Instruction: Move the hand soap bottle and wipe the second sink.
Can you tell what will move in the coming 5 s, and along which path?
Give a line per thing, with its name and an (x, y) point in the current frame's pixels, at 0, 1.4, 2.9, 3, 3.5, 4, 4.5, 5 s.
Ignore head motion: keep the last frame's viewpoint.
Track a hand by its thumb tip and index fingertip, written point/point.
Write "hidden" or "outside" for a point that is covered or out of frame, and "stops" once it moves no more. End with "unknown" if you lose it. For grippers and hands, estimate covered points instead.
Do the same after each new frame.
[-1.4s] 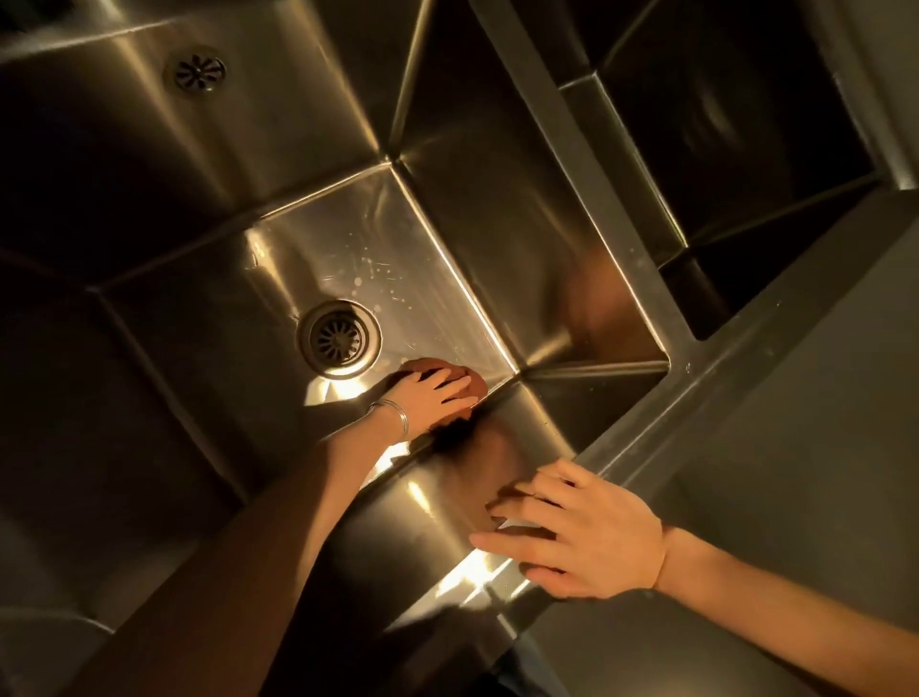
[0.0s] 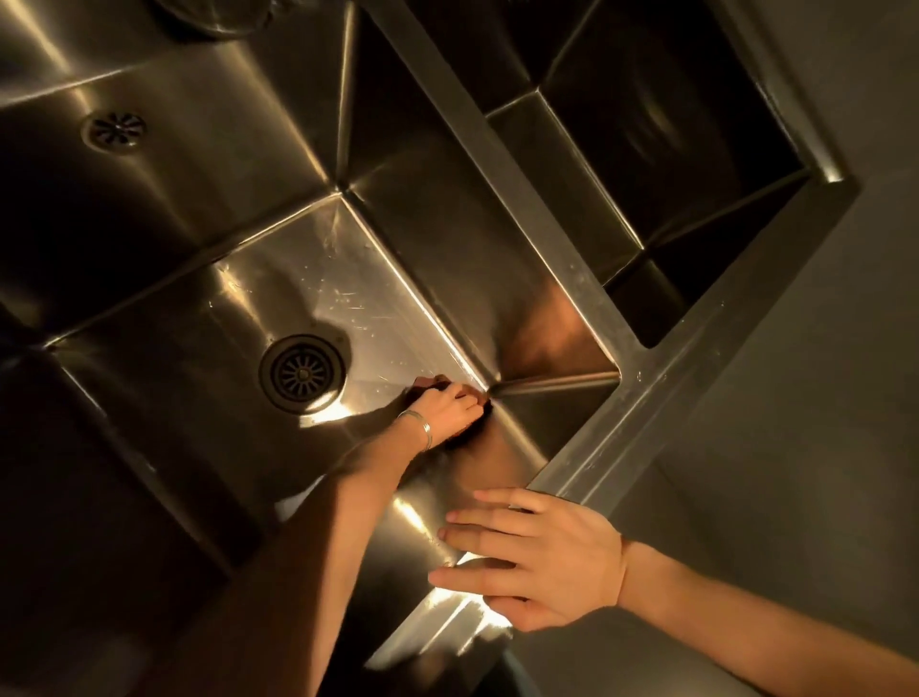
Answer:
reddish-brown cloth: (451, 397) (448, 281) (422, 242) (412, 253) (387, 262) (351, 157) (371, 232) (431, 298)
left hand: (462, 410)/(480, 401) (464, 267)/(463, 247) (434, 235)/(428, 220) (416, 251)/(414, 239) (403, 290)/(404, 267) (361, 155)/(351, 124) (387, 238)/(391, 228) (430, 319)/(439, 301)
right hand: (481, 582)/(429, 554) (540, 428)/(493, 409) (559, 405)/(518, 394) (559, 402)/(520, 389) (554, 403)/(525, 396) (554, 402)/(522, 394) (556, 403)/(522, 397) (556, 392)/(524, 384)

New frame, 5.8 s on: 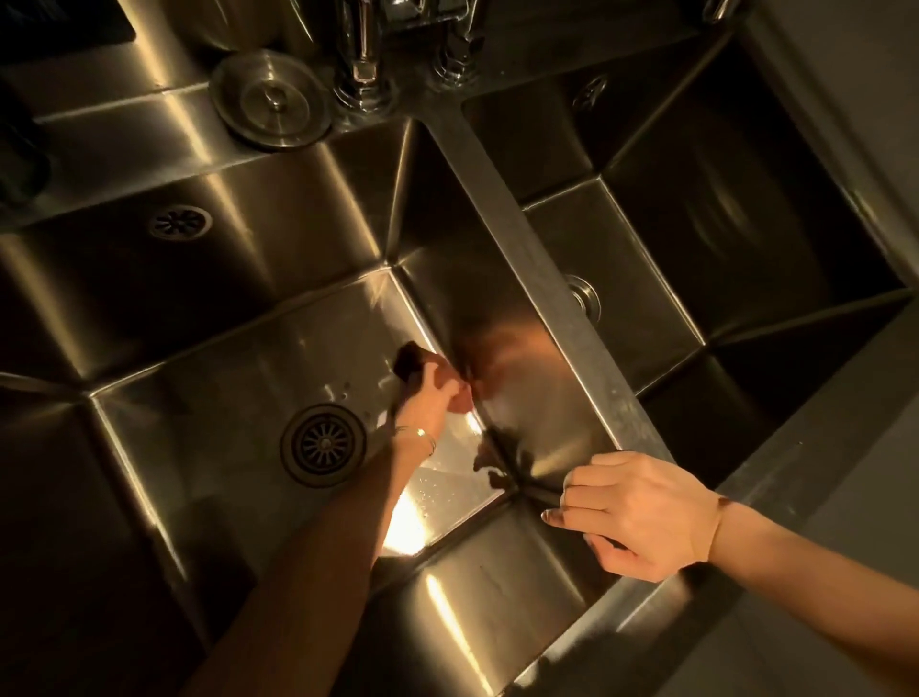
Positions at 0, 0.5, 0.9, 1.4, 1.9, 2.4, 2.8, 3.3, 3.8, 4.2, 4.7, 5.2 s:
reddish-brown cloth: (434, 377) (371, 361) (373, 377) (373, 377) (364, 386) (336, 358) (349, 340) (257, 394) (204, 523) (274, 587) (264, 550) (250, 532)
left hand: (449, 399)/(456, 380) (380, 414)/(390, 371) (396, 521)/(369, 478) outside/(369, 668) (330, 695)/(321, 672) outside outside outside outside outside outside outside
right hand: (586, 537)/(554, 522) (589, 552)/(560, 544) (576, 545)/(521, 512) (490, 516)/(433, 482) (374, 409)/(343, 391) (321, 361)/(315, 334) (334, 347)/(328, 317) (257, 421)/(218, 402) (219, 531)/(182, 556) (294, 588)/(266, 607) (199, 497)/(176, 477) (292, 568)/(237, 577)

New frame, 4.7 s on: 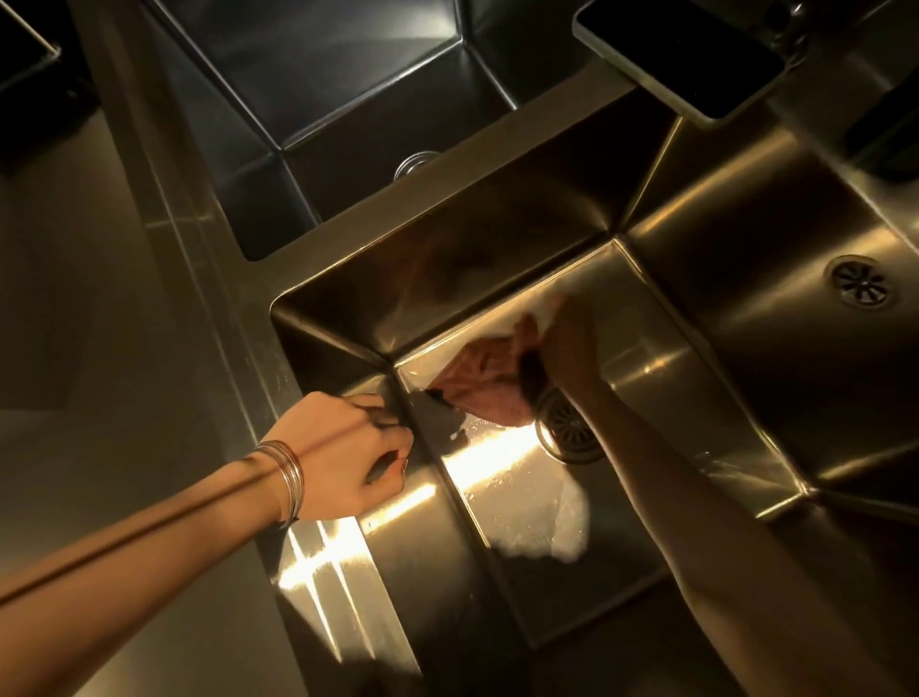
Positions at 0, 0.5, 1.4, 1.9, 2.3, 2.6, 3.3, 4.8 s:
reddish-brown cloth: (488, 379) (500, 366) (496, 415) (513, 420) (499, 375) (511, 464) (581, 317) hidden
left hand: (407, 458)/(393, 463) (405, 456)/(400, 452) (466, 296)/(486, 292) (462, 273)/(470, 277) (464, 267)/(472, 277) (469, 265)/(467, 275) (463, 256)/(456, 268) unknown
right hand: (540, 329)/(553, 309) (471, 402)/(469, 361) (472, 489)/(497, 436) (434, 426)/(479, 392) (431, 425)/(453, 380) (501, 523)/(487, 489) (545, 352)/(548, 310) (445, 650)/(434, 650)

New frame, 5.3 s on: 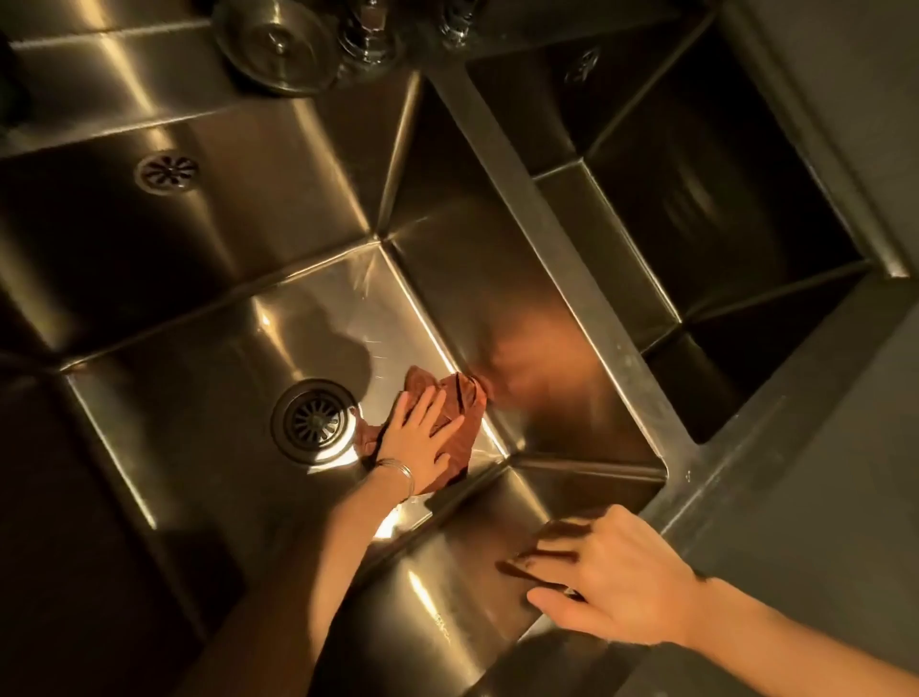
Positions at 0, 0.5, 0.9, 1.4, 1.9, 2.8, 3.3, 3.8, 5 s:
reddish-brown cloth: (435, 425) (445, 438) (398, 475) (422, 461) (455, 424) (500, 452) (483, 465) (463, 479) hidden
left hand: (449, 452)/(458, 410) (438, 491)/(471, 455) (372, 539)/(414, 511) (406, 516)/(431, 485) (457, 466)/(487, 437) (495, 477)/(526, 450) unknown
right hand: (523, 589)/(503, 571) (517, 590)/(511, 581) (520, 592)/(499, 574) (522, 588)/(503, 576) (523, 583)/(518, 581) (630, 391)/(605, 341) stops

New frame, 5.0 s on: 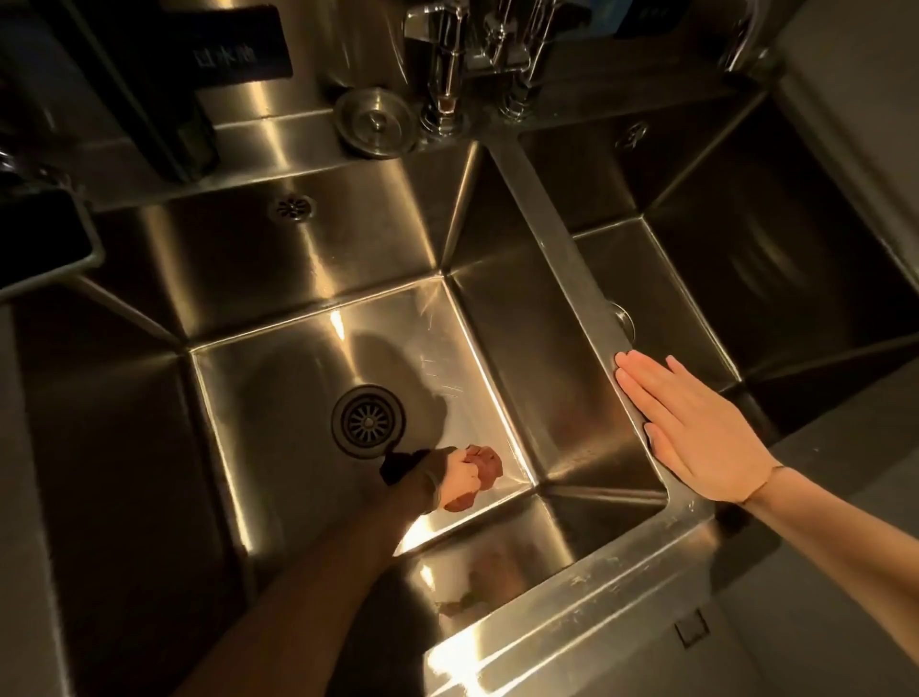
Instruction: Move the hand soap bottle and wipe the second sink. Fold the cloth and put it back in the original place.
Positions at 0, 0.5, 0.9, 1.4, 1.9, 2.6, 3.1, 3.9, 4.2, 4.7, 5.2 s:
reddish-brown cloth: hidden (459, 461) (435, 520) outside hidden hidden hidden hidden hidden outside outside
right hand: (638, 414)/(617, 368) (613, 420)/(578, 364) (491, 519)/(417, 430) outside unknown

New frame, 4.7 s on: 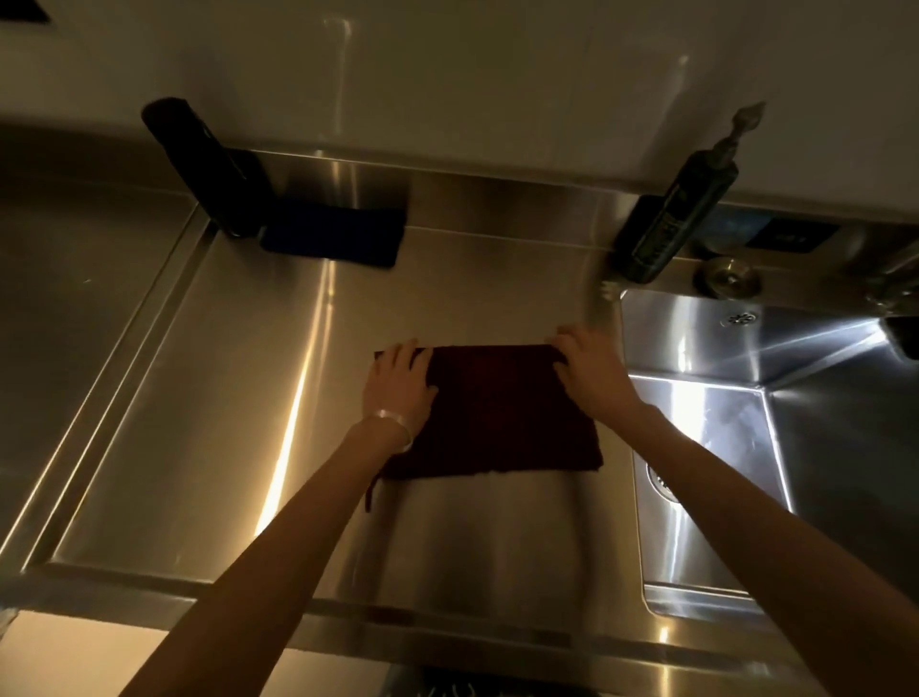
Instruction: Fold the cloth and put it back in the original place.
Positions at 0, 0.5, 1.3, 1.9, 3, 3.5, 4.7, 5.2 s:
reddish-brown cloth: (488, 410) (486, 405) (448, 393) (444, 406) (442, 450) (438, 454) (428, 397) (428, 398)
left hand: (435, 384)/(426, 340) (439, 459)/(420, 390) (520, 504)/(518, 472) (453, 485)/(460, 462) (431, 560)/(422, 518) (383, 471)/(380, 456) (374, 396)/(355, 412) (380, 401)/(368, 409)
right hand: (554, 364)/(547, 333) (559, 366)/(558, 335) (583, 437)/(564, 423) (569, 486)/(553, 467) (523, 512)/(504, 473) (497, 438)/(490, 419) (487, 379)/(492, 391) (475, 395)/(484, 391)

